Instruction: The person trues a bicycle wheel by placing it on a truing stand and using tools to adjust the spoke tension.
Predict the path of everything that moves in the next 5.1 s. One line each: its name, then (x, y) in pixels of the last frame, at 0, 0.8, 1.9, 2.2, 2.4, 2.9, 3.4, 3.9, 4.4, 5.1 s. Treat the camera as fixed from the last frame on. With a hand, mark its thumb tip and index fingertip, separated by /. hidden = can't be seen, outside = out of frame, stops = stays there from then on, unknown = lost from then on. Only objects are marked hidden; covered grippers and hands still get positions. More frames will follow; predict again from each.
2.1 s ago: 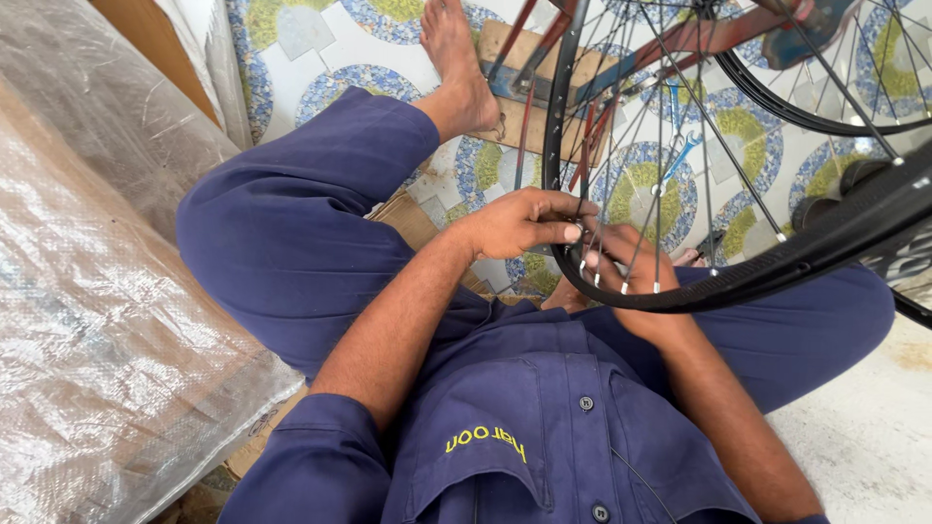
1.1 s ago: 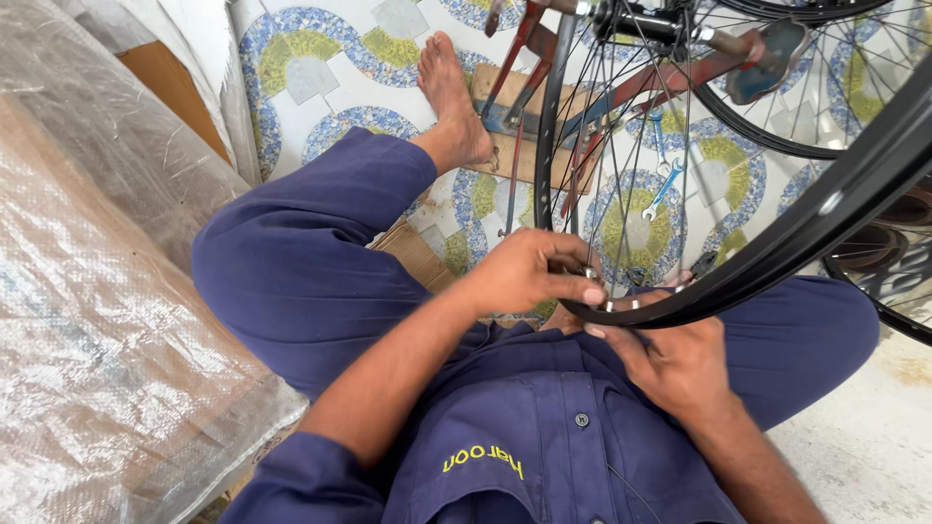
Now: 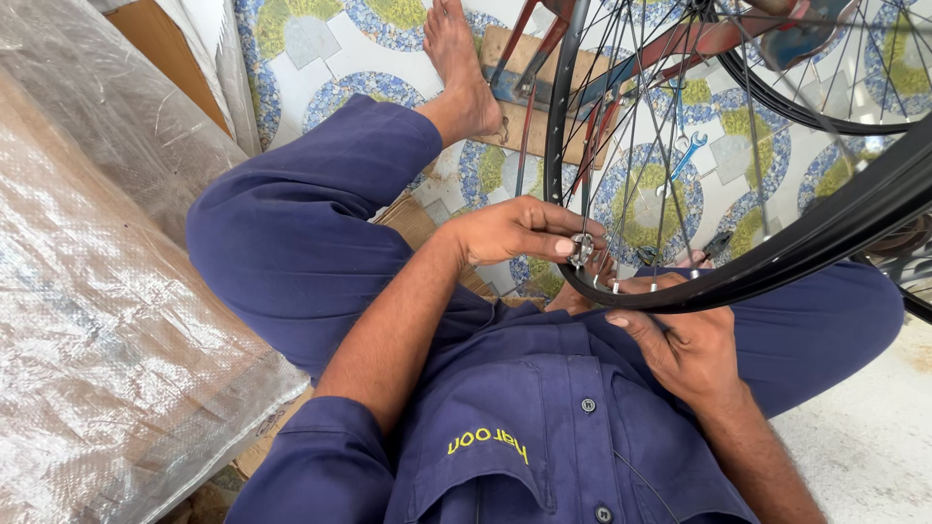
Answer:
round silver spoke wrench: (581, 249) (600, 268) (577, 214) (573, 236) (576, 244) (581, 242) (585, 247) (602, 261) (569, 227) (600, 253)
left hand: (571, 253)/(601, 234) (591, 270)/(615, 251) (587, 228)/(591, 214) (581, 250)/(586, 225) (581, 262)/(593, 234) (596, 257)/(572, 235) (607, 267)/(589, 236) (610, 276)/(631, 259) (577, 239)/(571, 213) (602, 268)/(599, 236)
right hand: (609, 315)/(619, 288) (624, 318)/(632, 297) (628, 317)/(639, 295) (640, 315)/(654, 288) (646, 315)/(663, 288) (590, 302)/(596, 285) (599, 302)/(608, 290) (624, 314)/(636, 294) (615, 314)/(630, 294) (604, 316)/(614, 300)

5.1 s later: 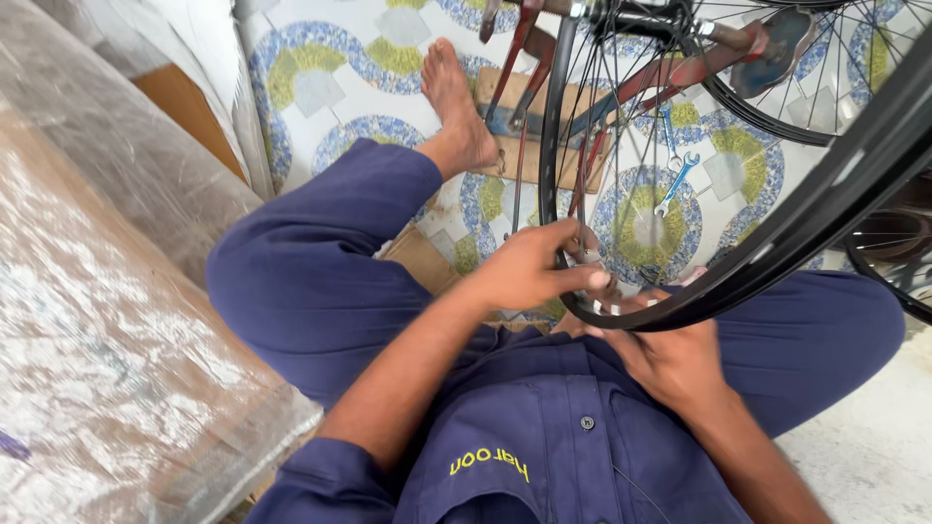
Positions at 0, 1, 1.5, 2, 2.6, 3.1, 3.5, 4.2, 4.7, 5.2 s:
black spoked bicycle wheel: (699, 146) (658, 68) (591, 85) (677, 162) (684, 174) (690, 160) (690, 157) (695, 140) (720, 128) (713, 138)
round silver spoke wrench: (591, 265) (560, 270) (552, 254) (608, 212) (606, 216) (570, 245) (570, 253) (594, 288) (589, 263) (595, 275)
left hand: (593, 280)/(590, 248) (566, 282)/(568, 267) (556, 262)/(536, 253) (566, 332)/(574, 303) (549, 319)/(554, 285) (568, 222)/(563, 206) (571, 224)/(572, 212) (584, 288)/(600, 271) (606, 283)/(586, 247) (591, 304)/(593, 277)
right hand: (598, 326)/(606, 311) (592, 320)/(592, 299) (530, 255)/(522, 242) (614, 208)/(620, 198) (612, 218)/(614, 202) (581, 252)/(575, 232) (577, 259)/(580, 244) (602, 326)/(607, 307) (595, 316)/(599, 305) (613, 307)/(613, 274)

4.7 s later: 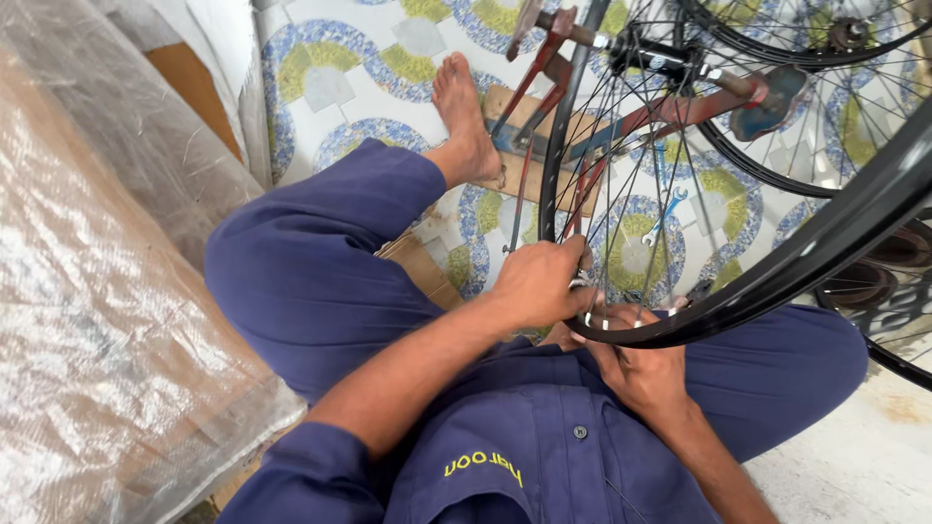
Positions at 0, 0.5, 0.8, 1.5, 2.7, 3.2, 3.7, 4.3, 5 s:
black spoked bicycle wheel: (714, 160) (707, 169) (709, 176) (699, 184) (704, 180) (706, 184) (705, 176) (713, 180) (698, 189)
round silver spoke wrench: (581, 279) (587, 291) (581, 286) (574, 272) (562, 266) (567, 273) (590, 301) (612, 307) (564, 269)
left hand: (596, 300)/(579, 264) (581, 319)/(584, 293) (573, 238)/(569, 221) (579, 274)/(579, 258) (570, 279)/(567, 257) (587, 284)/(561, 256) (593, 314)/(598, 296) (596, 308)/(633, 295) (572, 287)/(564, 261)
right hand: (584, 331)/(589, 320) (602, 323)/(603, 292) (585, 305)/(586, 277) (581, 291)/(576, 265) (597, 336)/(605, 325) (576, 329)/(583, 305) (612, 350)/(624, 330) (648, 345)/(664, 317) (619, 347)/(635, 324)

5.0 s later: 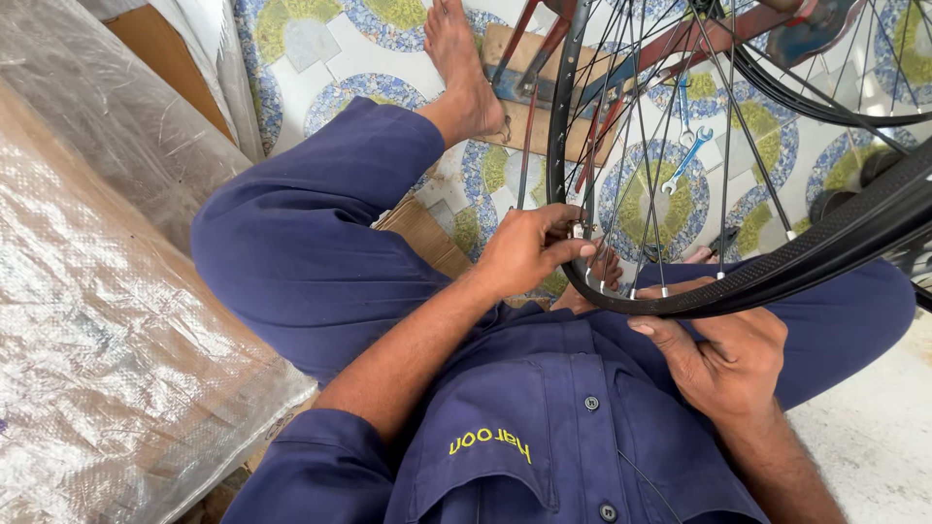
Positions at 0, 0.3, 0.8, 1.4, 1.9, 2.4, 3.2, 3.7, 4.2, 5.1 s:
black spoked bicycle wheel: (728, 138) (734, 141) (749, 123) (702, 139) (706, 150) (706, 156) (707, 164) (709, 163) (720, 153) (706, 144)
round silver spoke wrench: (577, 231) (585, 241) (611, 280) (574, 229) (634, 181) (628, 185) (593, 256) (592, 255) (604, 227) (569, 239)
left hand: (585, 252)/(576, 223) (593, 253)/(586, 237) (599, 278)/(624, 257) (615, 223)/(612, 204) (553, 294)/(565, 262) (559, 300)/(565, 261) (550, 295)/(560, 260) (558, 298)/(564, 264) (565, 254)/(560, 228) (576, 261)/(580, 235)
right hand: (635, 317)/(652, 293) (607, 317)/(625, 289) (623, 333)/(632, 309) (571, 239)/(557, 220) (625, 190)/(635, 166) (618, 193)/(630, 168) (584, 238)/(576, 242) (586, 230)/(577, 245) (606, 222)/(606, 211) (580, 282)/(583, 259)

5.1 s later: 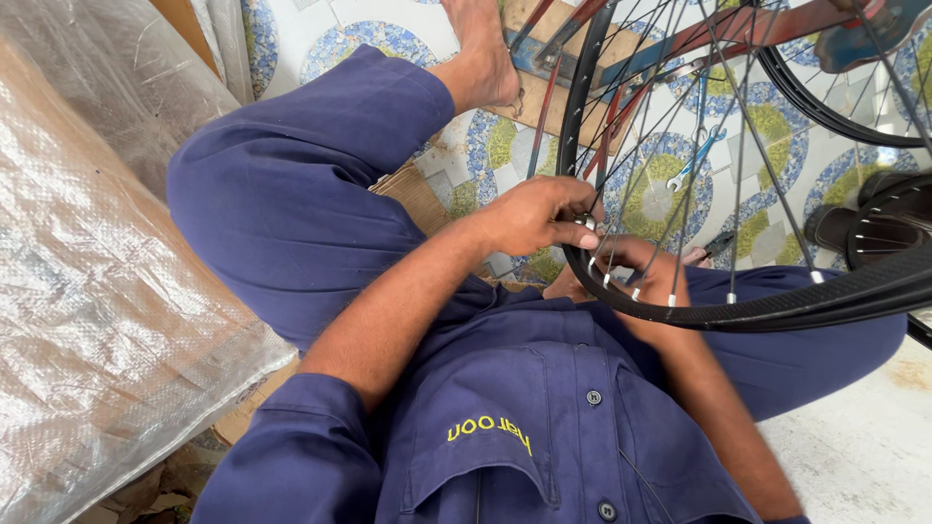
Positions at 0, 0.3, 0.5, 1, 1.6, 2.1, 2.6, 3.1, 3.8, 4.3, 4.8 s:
round silver spoke wrench: (588, 224) (601, 244) (611, 259) (619, 261) (594, 196) (589, 225) (603, 239) (594, 223) (597, 217) (586, 229) (613, 261)
left hand: (595, 247)/(599, 221) (605, 225)/(591, 189) (602, 266)/(616, 240) (610, 275)/(640, 250) (593, 221)/(616, 180) (594, 240)/(594, 208) (621, 248)/(602, 215) (605, 246)/(579, 217) (594, 185)/(599, 169) (603, 221)/(584, 204) (606, 263)/(631, 250)
right hand: (593, 269)/(598, 245) (596, 267)/(601, 257) (605, 304)/(618, 291) (621, 305)/(635, 291) (622, 306)/(636, 293) (619, 310)/(634, 294) (619, 305)/(632, 282) (617, 253)/(618, 233) (604, 223)/(613, 201) (594, 241)/(604, 217) (616, 303)/(625, 285)

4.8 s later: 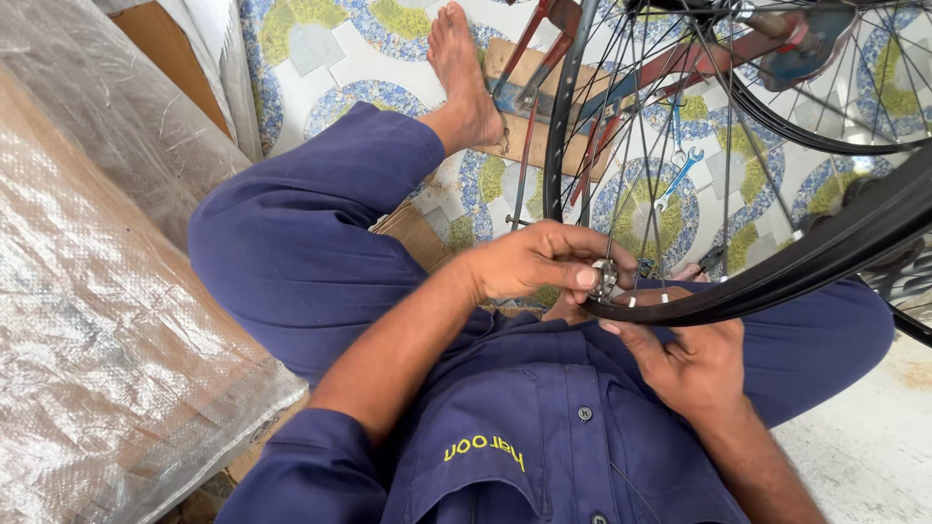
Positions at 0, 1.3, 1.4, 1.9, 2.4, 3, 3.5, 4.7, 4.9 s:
black spoked bicycle wheel: (721, 146) (732, 144) (740, 139) (694, 151) (734, 152) (711, 172) (719, 167) (720, 171) (709, 170)
round silver spoke wrench: (604, 278) (595, 270) (610, 287) (554, 232) (612, 195) (607, 197) (606, 200) (563, 227) (556, 226)
left hand: (597, 280)/(622, 267) (604, 279)/(595, 237) (600, 293)/(622, 261) (571, 255)/(563, 215) (621, 341)/(620, 304) (553, 301)/(566, 267) (574, 327)/(585, 296) stops
right hand: (609, 318)/(616, 301) (613, 334)/(626, 307) (636, 337)/(654, 309) (577, 246)/(569, 226) (600, 206)/(608, 183) (600, 210)/(612, 189) (597, 211)/(608, 190) (549, 236)/(554, 226) (535, 227)/(563, 212)

